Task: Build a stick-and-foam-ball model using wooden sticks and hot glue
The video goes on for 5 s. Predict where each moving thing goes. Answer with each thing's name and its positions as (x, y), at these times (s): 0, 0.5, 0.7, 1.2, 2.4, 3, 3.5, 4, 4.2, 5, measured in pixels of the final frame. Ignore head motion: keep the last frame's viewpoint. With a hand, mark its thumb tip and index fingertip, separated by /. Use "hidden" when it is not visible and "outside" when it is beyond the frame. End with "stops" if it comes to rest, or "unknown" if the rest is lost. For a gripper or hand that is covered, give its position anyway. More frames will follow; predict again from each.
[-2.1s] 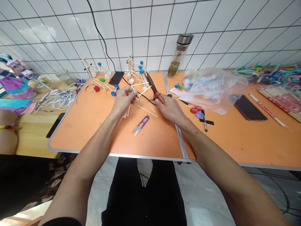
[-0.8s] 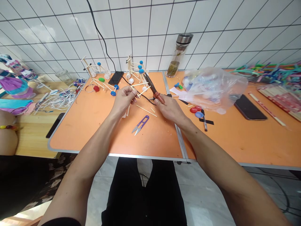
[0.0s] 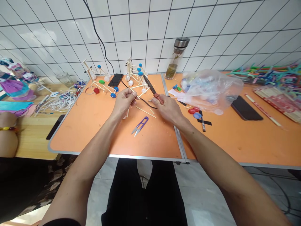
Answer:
red-handled pliers: (156, 94) (156, 95) (160, 91) (151, 119) (150, 133) stops
T-shaped stick frame with white wheel: (127, 112) (127, 112) (127, 112) (127, 112) (127, 112) (127, 112) (125, 105) (127, 103) (128, 101) (127, 99)
V-shaped wooden stick piece: (135, 95) (134, 95) (132, 93) (115, 88) (140, 94) (148, 100) (142, 99) (139, 100) (139, 99) (139, 97)
left hand: (140, 91)/(135, 97) (140, 90)/(135, 97) (137, 89)/(133, 95) (127, 83)/(122, 89) (143, 95)/(140, 96) (123, 108)/(123, 104) (124, 107)/(124, 105) (129, 102)/(129, 97) (130, 102)/(131, 96) (130, 95)/(130, 94)
right hand: (152, 98)/(157, 105) (152, 98)/(158, 106) (156, 95)/(162, 104) (154, 124)/(156, 122) (139, 94)/(144, 95) (147, 97)/(153, 96) (143, 99)/(149, 101) (140, 97)/(146, 101) (139, 96)/(145, 101) (140, 94)/(145, 98)

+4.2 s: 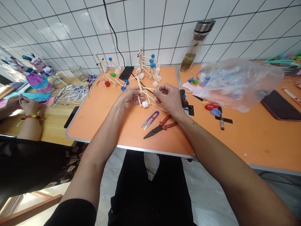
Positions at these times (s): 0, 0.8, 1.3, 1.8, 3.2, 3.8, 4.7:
T-shaped stick frame with white wheel: (142, 92) (141, 88) (145, 87) (146, 87) (135, 84) (143, 82) (149, 85)
V-shaped wooden stick piece: (150, 92) (150, 89) (150, 88) (151, 88) (152, 88) (163, 76) (153, 89)
left hand: (140, 95)/(142, 89) (141, 87)/(141, 86) (142, 87)/(143, 87) (141, 89)/(143, 86) (134, 83)/(132, 84) (137, 83)/(136, 88) (143, 89)/(145, 88)
right hand: (151, 88)/(157, 94) (152, 86)/(157, 91) (152, 86)/(156, 90) (153, 87)/(156, 90) (155, 84)/(159, 90) (166, 71)/(167, 76) (157, 85)/(160, 89)

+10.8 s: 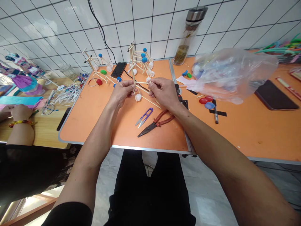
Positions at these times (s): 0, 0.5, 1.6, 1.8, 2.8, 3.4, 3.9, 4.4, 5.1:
T-shaped stick frame with white wheel: (135, 85) (135, 85) (134, 84) (134, 84) (127, 83) (125, 82) (124, 81) (126, 82) (128, 83)
V-shaped wooden stick piece: (144, 86) (144, 86) (142, 88) (142, 88) (144, 106) stops
black hot glue gun: (177, 90) (177, 90) (177, 90) (177, 90) (177, 90) (177, 90) (169, 85) (160, 79) (139, 74)
left hand: (137, 87)/(136, 86) (138, 86)/(136, 86) (137, 87)/(135, 86) (135, 88)/(135, 86) (129, 86)/(129, 84) (126, 84)/(127, 82) (126, 83)/(126, 81) (126, 84)/(124, 82) (129, 83)/(127, 82)
right hand: (146, 81)/(148, 90) (147, 81)/(148, 91) (145, 85)/(145, 92) (145, 85)/(145, 92) (147, 106)/(148, 105) (183, 82)/(180, 84) unknown

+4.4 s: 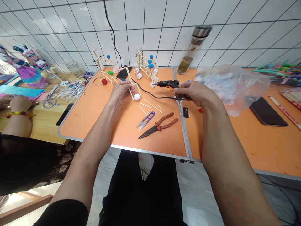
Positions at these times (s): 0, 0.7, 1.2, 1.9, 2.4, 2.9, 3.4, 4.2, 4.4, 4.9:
T-shaped stick frame with white wheel: (132, 84) (134, 85) (137, 86) stops
black hot glue gun: (171, 85) (159, 78) (149, 81) (145, 82) stops
left hand: (132, 86)/(130, 84) (134, 86)/(133, 84) (137, 85)/(136, 85) (139, 85)/(136, 85) stops
right hand: (170, 91)/(177, 91) (159, 77)/(163, 88) (151, 85)/(153, 82) stops

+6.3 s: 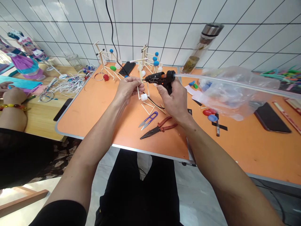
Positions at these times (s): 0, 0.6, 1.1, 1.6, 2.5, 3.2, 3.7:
T-shaped stick frame with white wheel: (142, 83) (142, 83) (142, 82) (141, 82) (140, 80) (138, 81) (136, 79)
black hot glue gun: (162, 79) (162, 79) (162, 79) (162, 79) (172, 73) (177, 90) (176, 93)
left hand: (142, 82)/(139, 81) (142, 83)/(140, 81) (142, 82)/(139, 81) (143, 82)/(139, 80) (140, 81)/(137, 79) (138, 80)/(135, 79) (135, 80)/(134, 78)
right hand: (157, 84)/(160, 82) (157, 84)/(160, 82) (157, 85)/(160, 82) (157, 84)/(159, 82) (168, 77)/(174, 72) (176, 94)/(182, 91) (153, 106)/(152, 108)

